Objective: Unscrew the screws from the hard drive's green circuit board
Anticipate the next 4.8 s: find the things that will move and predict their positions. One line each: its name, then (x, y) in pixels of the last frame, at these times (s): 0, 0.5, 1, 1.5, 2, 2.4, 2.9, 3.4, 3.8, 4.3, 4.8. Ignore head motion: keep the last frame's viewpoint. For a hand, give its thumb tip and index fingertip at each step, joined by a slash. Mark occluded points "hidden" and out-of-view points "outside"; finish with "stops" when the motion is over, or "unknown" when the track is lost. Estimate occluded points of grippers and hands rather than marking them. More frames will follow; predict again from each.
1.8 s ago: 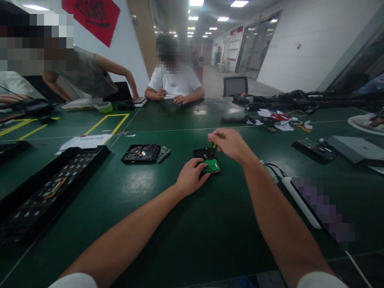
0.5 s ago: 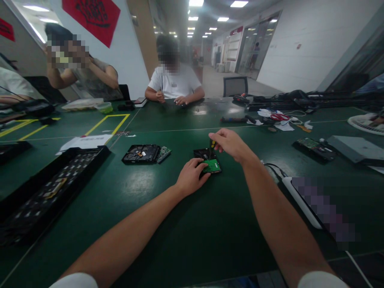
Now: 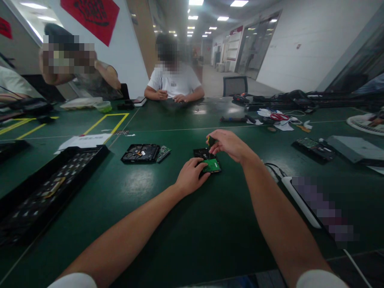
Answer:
left hand: (209, 173)/(209, 165) (209, 174)/(209, 165) (209, 173)/(209, 165) (209, 174)/(209, 164) (209, 173)/(209, 165) (209, 173)/(209, 165) (209, 173)/(209, 165) (209, 173)/(208, 165) (209, 173)/(209, 164) (205, 170)/(207, 166) (201, 170)/(207, 167)

